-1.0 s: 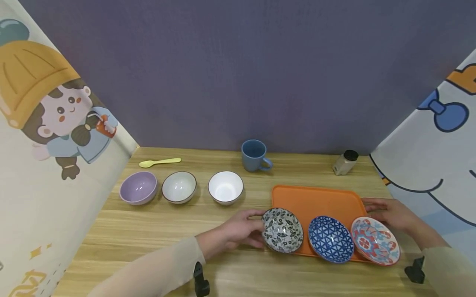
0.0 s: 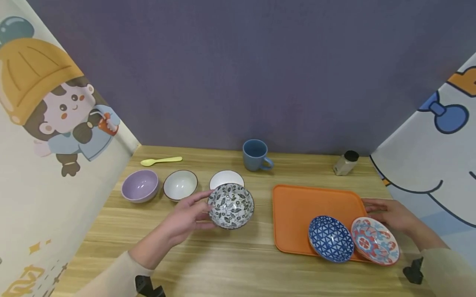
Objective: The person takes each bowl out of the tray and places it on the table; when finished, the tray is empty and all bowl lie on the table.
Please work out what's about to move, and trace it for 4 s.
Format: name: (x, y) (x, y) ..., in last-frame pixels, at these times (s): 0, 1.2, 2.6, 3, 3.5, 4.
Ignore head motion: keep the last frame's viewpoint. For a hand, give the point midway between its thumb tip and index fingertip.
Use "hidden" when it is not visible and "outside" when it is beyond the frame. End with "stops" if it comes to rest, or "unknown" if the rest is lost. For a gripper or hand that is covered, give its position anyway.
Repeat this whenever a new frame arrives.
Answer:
black and white floral bowl: (231, 206) (143, 223) (128, 226) stops
left hand: (214, 202) (124, 228) (107, 234) (106, 232) (119, 202) (195, 190)

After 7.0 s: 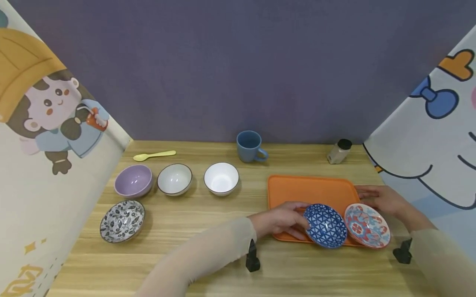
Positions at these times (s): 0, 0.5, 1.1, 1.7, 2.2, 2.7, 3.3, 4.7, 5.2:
blue geometric patterned bowl: (325, 226) (324, 224) (322, 215) (273, 201) (224, 200) (187, 209) (179, 216) (176, 218) (175, 217)
left hand: (316, 220) (314, 218) (310, 208) (260, 197) (208, 200) (171, 214) (162, 221) (161, 223) (165, 218)

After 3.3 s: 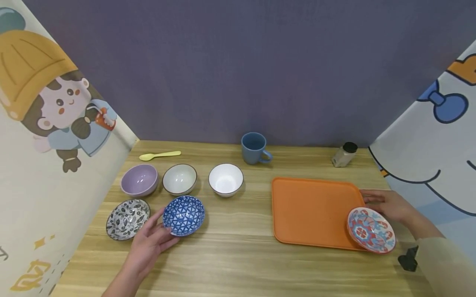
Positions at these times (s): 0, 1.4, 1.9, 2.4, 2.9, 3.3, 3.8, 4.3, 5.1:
left hand: (166, 220) (166, 222) (171, 217) (231, 201) (294, 195) (329, 208) (350, 215) (359, 223) (360, 223)

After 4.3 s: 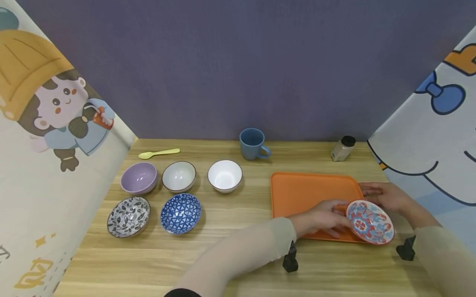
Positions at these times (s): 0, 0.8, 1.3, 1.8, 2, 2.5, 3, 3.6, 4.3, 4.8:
red and light blue floral bowl: (370, 222) (370, 222) (367, 223) (365, 222) (363, 219) (344, 205) (318, 198) (260, 200) (235, 215) (236, 217)
left hand: (357, 215) (358, 216) (356, 216) (353, 213) (349, 209) (329, 194) (303, 187) (245, 194) (220, 213) (220, 216)

